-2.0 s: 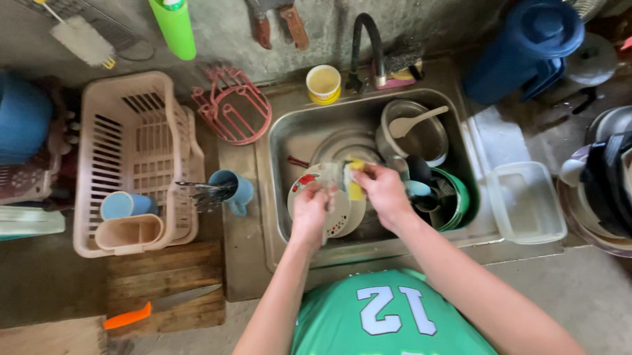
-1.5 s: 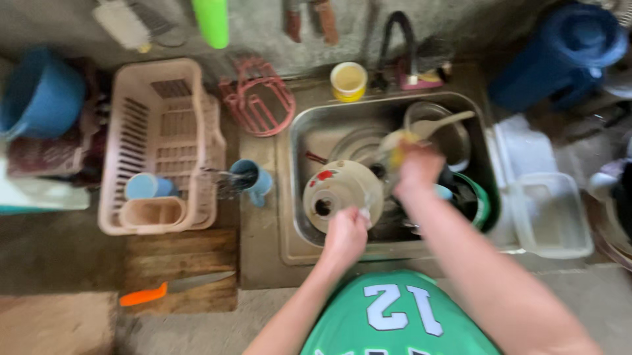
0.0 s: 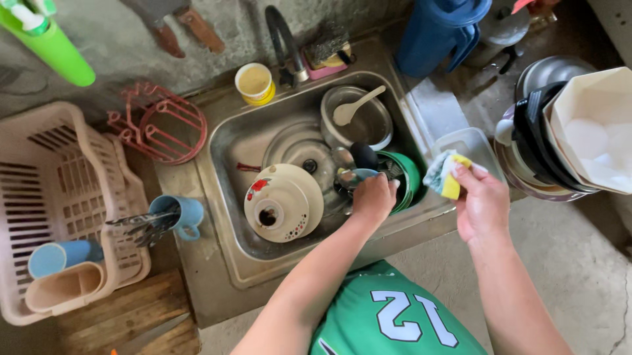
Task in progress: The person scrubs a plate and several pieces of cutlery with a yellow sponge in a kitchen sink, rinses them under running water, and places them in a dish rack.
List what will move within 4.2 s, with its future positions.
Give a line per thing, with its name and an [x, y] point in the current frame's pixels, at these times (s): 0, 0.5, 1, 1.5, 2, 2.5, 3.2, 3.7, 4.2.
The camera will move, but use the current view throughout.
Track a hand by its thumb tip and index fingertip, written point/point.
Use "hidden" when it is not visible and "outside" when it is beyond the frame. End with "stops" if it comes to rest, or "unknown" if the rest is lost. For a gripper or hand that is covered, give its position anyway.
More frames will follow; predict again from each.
yellow sponge: [447, 175] [346, 170] [297, 180] [298, 173] [294, 206] [290, 214] [319, 182] [296, 194] [302, 199]
metal fork: hidden [325, 192] [288, 189] [286, 196] [277, 182] [273, 203] [263, 195] [288, 207] [294, 209]
left hand: [397, 180]/[385, 187] [308, 168]/[306, 174] [285, 203]/[293, 204] [287, 208]/[290, 212] [282, 203]/[288, 196] [259, 184]/[271, 186] [267, 198]/[278, 196] [280, 220]/[278, 225] [281, 217]/[281, 222]
right hand: [456, 164]/[451, 156] [344, 167]/[338, 158] [300, 172]/[297, 171] [301, 163]/[303, 168] [291, 203]/[285, 198] [287, 217]/[281, 215] [316, 177]/[314, 176] [304, 200]/[296, 198] [306, 204]/[305, 200]

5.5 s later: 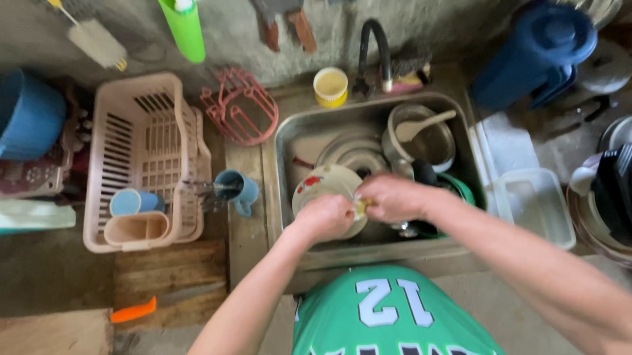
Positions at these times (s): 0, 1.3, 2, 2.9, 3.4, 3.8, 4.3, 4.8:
yellow sponge: [360, 207] [363, 195] [361, 191] [361, 178] [363, 171] [379, 152] [350, 197] [354, 207]
metal fork: [355, 208] [358, 190] [357, 192] [358, 202] [359, 200] [359, 195] [348, 208] [341, 191]
left hand: [349, 216]/[343, 222] [354, 199]/[359, 210] [354, 204]/[359, 216] [356, 203]/[363, 216] [356, 206]/[361, 220] [353, 208]/[358, 221] [331, 189]/[330, 186] [346, 191]/[347, 193]
right hand: [371, 212]/[364, 207] [360, 191]/[356, 187] [362, 173]/[360, 178] [365, 172]/[365, 176] [366, 174]/[368, 180] [386, 141]/[385, 145] [351, 201]/[352, 199] [353, 212]/[350, 214]

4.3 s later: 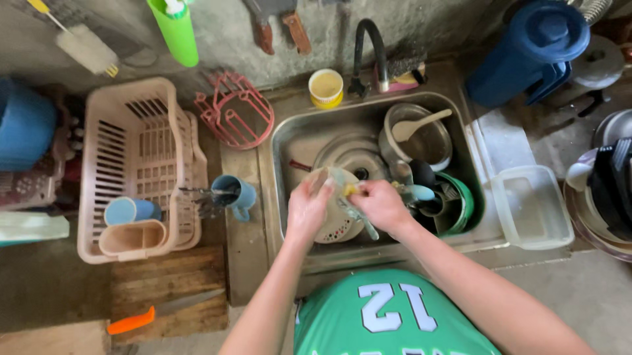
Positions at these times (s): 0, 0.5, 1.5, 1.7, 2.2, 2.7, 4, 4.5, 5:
yellow sponge: [350, 194] [354, 204] [357, 212] [364, 202] [344, 196] [326, 212] [509, 198] [476, 197] [470, 203]
metal fork: [348, 205] [341, 189] [292, 172] [288, 169] [317, 177] [271, 143] hidden hidden hidden
left hand: [330, 186]/[329, 184] [345, 188]/[347, 190] [288, 167]/[285, 163] [269, 160]/[287, 146] [309, 162]/[311, 156] [277, 159]/[287, 160] [400, 213]/[392, 211] [409, 214]/[405, 213] [402, 220]/[402, 212]
right hand: [351, 198]/[352, 196] [353, 209]/[350, 212] [359, 215]/[358, 213] [359, 201]/[354, 200] [343, 204]/[345, 201] [331, 217]/[332, 213] [511, 192]/[506, 184] [477, 190]/[472, 185] [470, 196]/[467, 193]

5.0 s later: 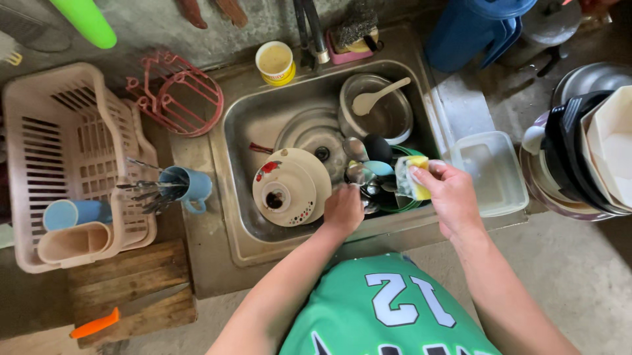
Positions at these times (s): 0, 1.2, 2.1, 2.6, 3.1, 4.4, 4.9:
yellow sponge: [414, 177] [381, 165] [337, 166] [329, 182] [333, 186] [325, 189] [314, 203]
metal spoon: hidden [313, 185] [325, 178] [313, 195] [321, 195] [319, 188] [308, 199]
left hand: [359, 200]/[359, 192] [305, 159]/[306, 152] [323, 187]/[329, 192] [307, 205]/[305, 209] [311, 205]/[310, 208] [312, 197]/[323, 209] [290, 171]/[300, 170]
right hand: [413, 171]/[411, 167] [385, 157]/[378, 154] [334, 163]/[333, 165] [339, 181]/[336, 182] [339, 190]/[331, 185] [328, 174]/[328, 175] [312, 203]/[315, 203]

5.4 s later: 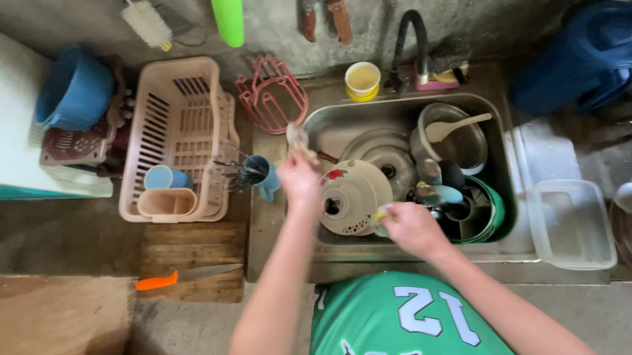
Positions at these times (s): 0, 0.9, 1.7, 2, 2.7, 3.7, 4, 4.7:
yellow sponge: [380, 221] [510, 213] [399, 180] [401, 181] [400, 211] [425, 181] [394, 195] [376, 198]
metal spoon: hidden hidden [384, 207] [389, 199] [389, 212] [396, 208] [386, 207] [357, 168]
left hand: [297, 144]/[310, 155] [413, 220]/[410, 219] [384, 179]/[386, 174] [387, 210]/[393, 217] [378, 210]/[371, 213] [386, 218]/[389, 227] [379, 209]/[384, 220] [361, 169]/[366, 168]
right hand: [381, 216]/[382, 215] [516, 204]/[510, 199] [405, 172]/[399, 169] [406, 175]/[403, 175] [412, 207]/[409, 205] [448, 175]/[444, 173] [395, 188]/[393, 191] [382, 200]/[382, 202]

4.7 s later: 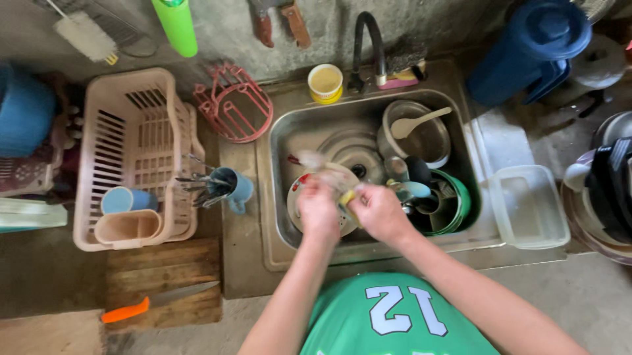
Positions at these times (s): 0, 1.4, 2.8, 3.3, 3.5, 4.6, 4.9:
yellow sponge: [348, 200] [481, 209] [380, 182] [379, 181] [370, 214] [378, 212] [376, 216]
metal spoon: hidden hidden [371, 200] [361, 206] [361, 213] [366, 216] [365, 218]
left hand: [330, 173]/[334, 171] [380, 217]/[380, 217] [369, 206]/[375, 219] [351, 216]/[347, 222] [359, 219]/[353, 224] [362, 226]/[360, 227] [363, 228]/[359, 230]
right hand: [353, 201]/[354, 203] [489, 203]/[486, 195] [381, 179]/[380, 181] [385, 184]/[379, 185] [381, 216]/[373, 212] [386, 215]/[380, 212] [389, 220]/[383, 218]

